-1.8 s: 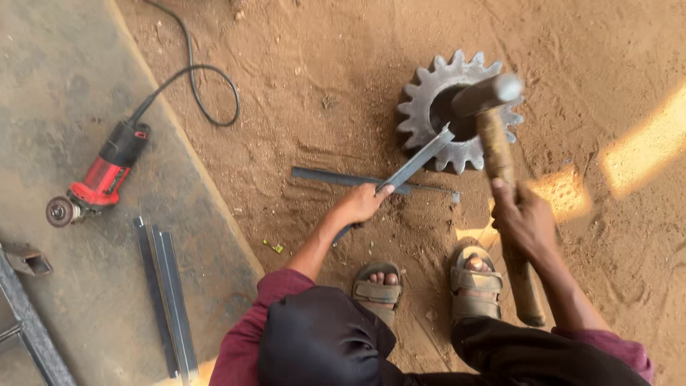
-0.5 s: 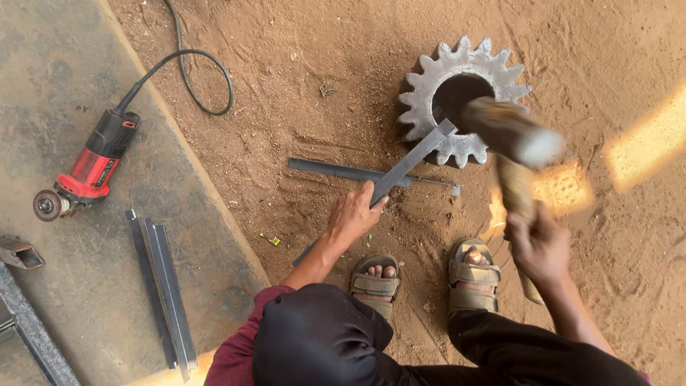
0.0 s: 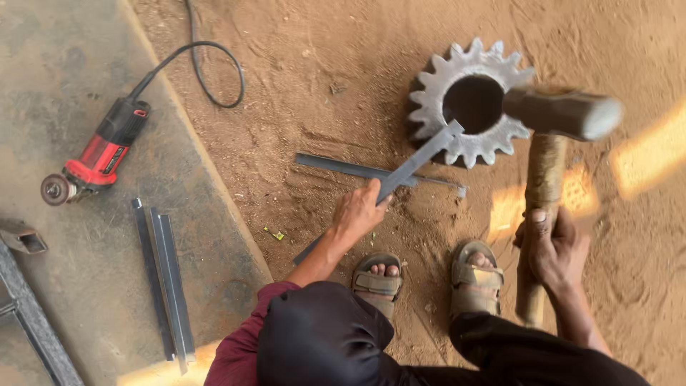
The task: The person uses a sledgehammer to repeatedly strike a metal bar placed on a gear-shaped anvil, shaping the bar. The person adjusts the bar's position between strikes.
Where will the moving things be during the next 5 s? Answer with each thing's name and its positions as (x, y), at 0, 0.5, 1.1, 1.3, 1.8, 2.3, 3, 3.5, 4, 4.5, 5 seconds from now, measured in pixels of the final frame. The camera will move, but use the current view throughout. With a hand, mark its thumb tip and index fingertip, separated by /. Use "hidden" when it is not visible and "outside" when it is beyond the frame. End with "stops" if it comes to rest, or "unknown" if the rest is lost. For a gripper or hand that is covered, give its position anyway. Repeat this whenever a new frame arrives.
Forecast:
wooden-handled sledgehammer: (547, 172) (504, 180) (503, 176) (521, 161) (502, 201) (565, 153) (505, 182) (511, 170) (504, 185) (515, 205) (504, 197)
grey steel angle bar: (381, 191) (386, 184) (387, 195) (389, 196) (393, 203) (382, 188) (383, 188) (392, 184) (390, 188) (385, 196) (389, 187)
left hand: (384, 197)/(374, 197) (394, 202)/(382, 193) (400, 206)/(392, 197) (398, 206)/(389, 201) (403, 223)/(396, 208) (381, 194)/(377, 188) (390, 192)/(381, 193) (394, 190)/(383, 200) stops
right hand: (536, 211)/(531, 217) (504, 206)/(513, 223) (502, 198)/(516, 217) (521, 201)/(527, 214) (501, 222)/(514, 238) (554, 216)/(547, 216) (505, 209)/(518, 223) (508, 209)/(518, 222) (506, 216)/(517, 230) (520, 231)/(517, 244) (501, 226)/(521, 240)

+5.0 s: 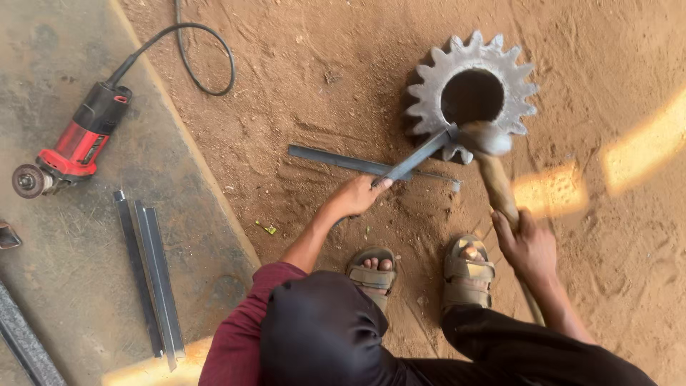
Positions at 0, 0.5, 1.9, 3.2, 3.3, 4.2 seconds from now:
wooden-handled sledgehammer: (498, 193) (503, 208) (500, 208) (580, 182) (561, 180) (522, 183)
grey steel angle bar: (384, 181) (398, 176) (322, 160) (384, 186) (382, 186) (365, 183)
left hand: (390, 184)/(375, 196) (385, 184)/(385, 162) (311, 155)/(322, 159) (385, 190)/(364, 204) (384, 192)/(363, 204) (364, 195)/(348, 195)
right hand: (496, 222)/(514, 236) (497, 232)/(507, 242) (494, 230)/(502, 241) (564, 231)/(555, 223) (547, 222)/(544, 220) (525, 225)/(523, 230)

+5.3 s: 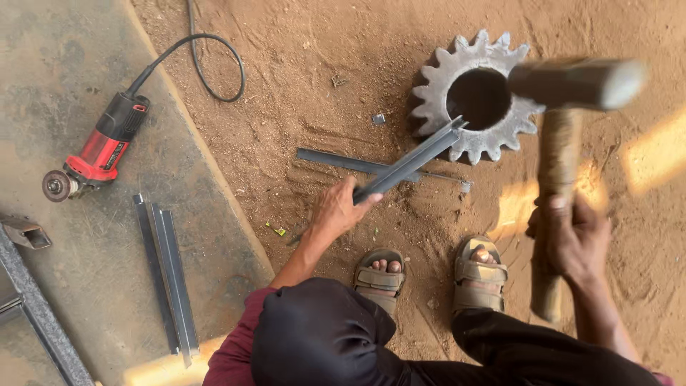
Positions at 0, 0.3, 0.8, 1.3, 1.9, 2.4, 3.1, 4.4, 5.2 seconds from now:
wooden-handled sledgehammer: (560, 150) (605, 162) (543, 187) (512, 185) (506, 195) (513, 195) (545, 162) (507, 188) (488, 180)
grey steel angle bar: (377, 187) (383, 187) (381, 191) (379, 191) (386, 190) (385, 197) (383, 198) (376, 194) (369, 198)
left hand: (373, 197)/(353, 194) (371, 197)/(364, 199) (371, 196)/(364, 205) (375, 200)/(363, 221) (375, 188)/(365, 213) (371, 197)/(387, 229) (391, 208)/(379, 205) (375, 211)/(360, 205) (366, 212)/(353, 207)
right hand: (553, 193)/(540, 202) (575, 220)/(564, 221) (544, 233)/(540, 237) (513, 223)/(516, 238) (499, 211)/(518, 212) (513, 225)/(518, 230) (546, 209)/(533, 212) (516, 223)/(512, 233) (493, 194)/(506, 208)

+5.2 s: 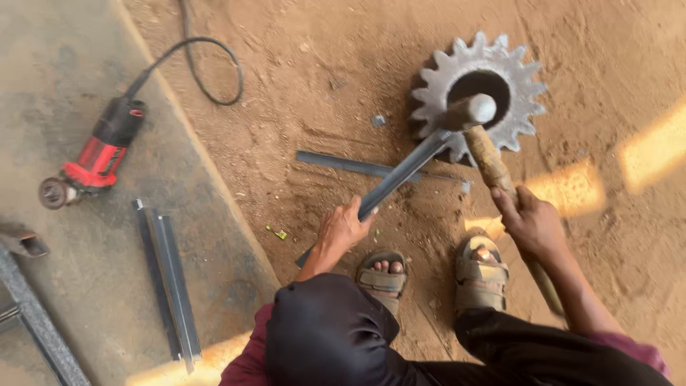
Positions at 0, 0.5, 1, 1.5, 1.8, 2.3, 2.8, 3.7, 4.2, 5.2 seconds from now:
wooden-handled sledgehammer: (496, 180) (544, 220) (539, 212) (534, 204) (532, 203) (542, 189) (509, 198) (512, 159) (517, 177) (526, 194)
grey steel angle bar: (375, 197) (180, 279) stops
grey steel angle bar: (363, 167) (363, 167) (372, 173) (348, 203) (369, 196) (381, 188) (378, 202) (374, 182) (373, 178) (372, 171)
left hand: (372, 212)/(358, 205) (230, 266)/(194, 264) (376, 170)/(378, 163) (337, 202)/(334, 183) (345, 213)/(338, 192) (368, 198)/(363, 198) (375, 204)/(365, 210) (378, 187)/(356, 207) (373, 179)/(355, 186) (369, 185)/(355, 170)
right hand: (501, 195)/(513, 209) (563, 212)/(533, 236) unknown

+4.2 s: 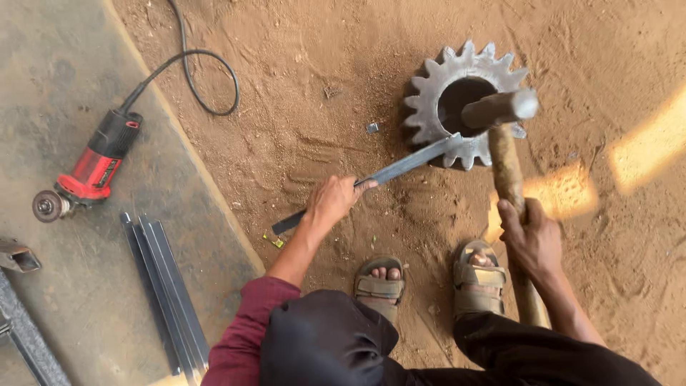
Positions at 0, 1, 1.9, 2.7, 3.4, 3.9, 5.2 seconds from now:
wooden-handled sledgehammer: (507, 177) (517, 193) (540, 157) (551, 173) (501, 184) (519, 187) (580, 155)
grey steel angle bar: (368, 182) (366, 175) (371, 184) (380, 196) (355, 206) (337, 195) (386, 214)
left hand: (367, 184)/(349, 191) (363, 190)/(349, 176) (364, 203)/(352, 185) (375, 208)/(367, 192) (364, 215)/(358, 218) (333, 222)/(327, 210) (370, 224)/(373, 244)
right hand: (501, 202)/(516, 210) (509, 212)/(503, 219) (536, 211)/(542, 207) (537, 228)/(544, 225) (502, 215)/(515, 222) (507, 214)/(509, 226) (551, 213)/(544, 202)

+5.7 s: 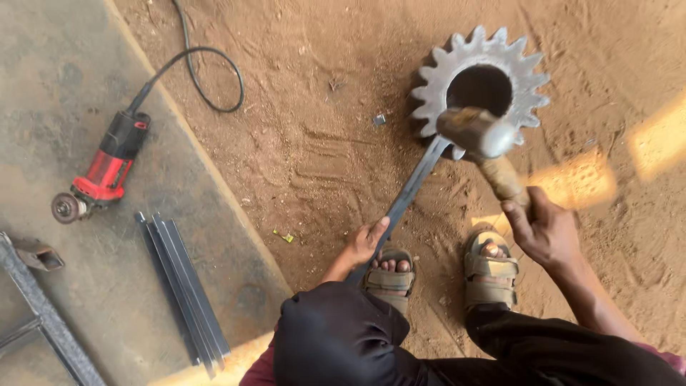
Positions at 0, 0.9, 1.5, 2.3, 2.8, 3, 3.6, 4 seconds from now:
wooden-handled sledgehammer: (501, 175) (548, 198) (556, 223) (538, 195) (641, 150) (658, 176) (540, 181) (540, 250)
grey steel angle bar: (397, 210) (453, 149) (542, 151) (484, 107) (516, 81) (512, 79) (473, 123) (532, 108)
left hand: (385, 219)/(385, 238) (430, 194)/(440, 212) (520, 158)/(575, 170) (457, 174)/(461, 198) (469, 150)/(457, 178) (467, 153)/(457, 183) (432, 195)/(456, 209) (517, 131)/(565, 146)
right hand: (506, 200)/(522, 201) (569, 189)/(531, 212) (571, 190)/(541, 213) (562, 189)/(518, 211) (611, 197)/(584, 203) (602, 193)/(586, 183) (529, 196)/(548, 210) (528, 201)/(543, 210)

